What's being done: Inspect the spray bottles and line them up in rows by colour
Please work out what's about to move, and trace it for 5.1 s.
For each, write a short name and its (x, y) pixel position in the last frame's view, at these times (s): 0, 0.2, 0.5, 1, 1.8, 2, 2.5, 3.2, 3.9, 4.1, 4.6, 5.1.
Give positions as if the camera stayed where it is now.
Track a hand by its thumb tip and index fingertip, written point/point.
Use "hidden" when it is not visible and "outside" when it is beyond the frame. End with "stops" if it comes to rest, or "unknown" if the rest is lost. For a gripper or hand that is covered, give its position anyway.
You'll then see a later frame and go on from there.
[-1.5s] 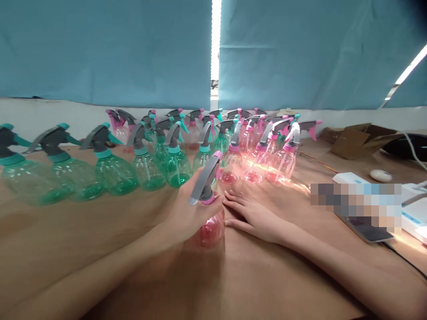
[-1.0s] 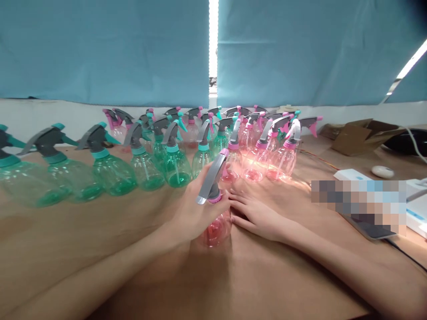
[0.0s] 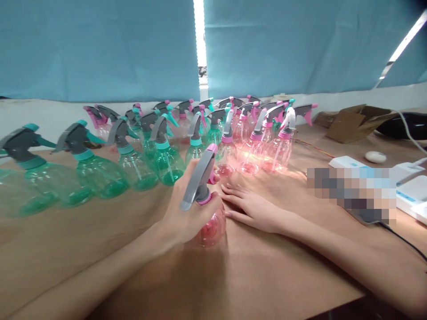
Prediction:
pink spray bottle with grey trigger head: (207, 209) (206, 208) (202, 209) (203, 208) (202, 208) (202, 209) (201, 209) (199, 211) (201, 213) (202, 215) hidden hidden
left hand: (214, 194)/(214, 178) (216, 193)/(219, 167) (214, 194)/(218, 168) (212, 195)/(217, 166) (213, 193)/(218, 166) (214, 193)/(218, 166) (212, 195)/(218, 168) (213, 195)/(217, 176) (214, 196)/(217, 169) (217, 195)/(217, 168) (241, 197)/(235, 173) (349, 214)/(310, 167)
right hand: (225, 216)/(215, 195) (225, 216)/(217, 195) (225, 216)/(217, 198) (225, 216)/(217, 197) (225, 216)/(217, 197) (224, 217)/(217, 197) (225, 216)/(217, 197) (225, 217)/(218, 196) (225, 216)/(216, 200) (228, 206)/(217, 195) (247, 262)/(236, 202) (287, 257)/(288, 210)

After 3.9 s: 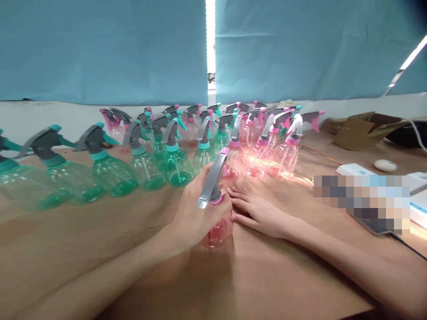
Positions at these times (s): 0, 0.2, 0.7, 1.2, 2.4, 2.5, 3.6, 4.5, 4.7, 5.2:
pink spray bottle with grey trigger head: (217, 212) (217, 212) (235, 224) (316, 231) (312, 149) (312, 150) (314, 155) stops
green spray bottle with grey trigger head: (23, 182) (23, 182) (23, 182) (23, 182) (23, 182) (23, 182) (23, 182) outside outside outside
left hand: (222, 198)/(226, 171) (225, 197)/(226, 170) (250, 200)/(244, 176) (358, 220)/(318, 173) (289, 227)/(287, 206) (291, 227)/(287, 206) (165, 244)/(175, 226) unknown
right hand: (231, 219)/(222, 202) (235, 208)/(224, 197) (254, 263)/(243, 204) (294, 261)/(296, 215) (303, 159)/(309, 148) (303, 158)/(308, 147) (180, 230)/(174, 218) (134, 240)/(132, 226) (134, 241)/(131, 228) (53, 289)/(64, 235)

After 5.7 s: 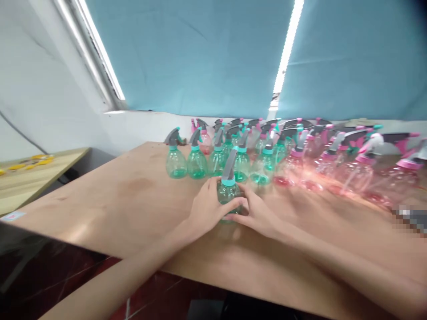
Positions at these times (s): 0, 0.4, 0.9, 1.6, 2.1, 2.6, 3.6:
green spray bottle with grey trigger head: (229, 193) (272, 189) (265, 191) (265, 191) (274, 187) (266, 188) (266, 190)
left hand: (241, 198)/(227, 180) (285, 198)/(267, 177) (250, 185)/(249, 183) (251, 178)/(253, 180) (296, 176)/(287, 151) (280, 172)/(285, 161) (280, 173)/(287, 164)
right hand: (228, 216)/(233, 181) (278, 216)/(275, 184) (294, 207)/(287, 197) (294, 207)/(286, 196) (295, 207)/(286, 197) (294, 207)/(286, 196) (278, 202)/(271, 192)

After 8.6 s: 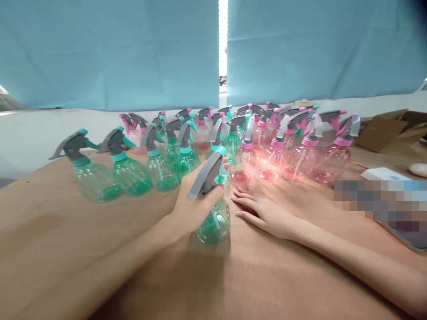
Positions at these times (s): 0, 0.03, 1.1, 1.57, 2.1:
left hand: (220, 186)/(221, 184) (220, 186)/(221, 184) (221, 184)/(226, 174) (222, 187)/(229, 173) (221, 188)/(223, 184)

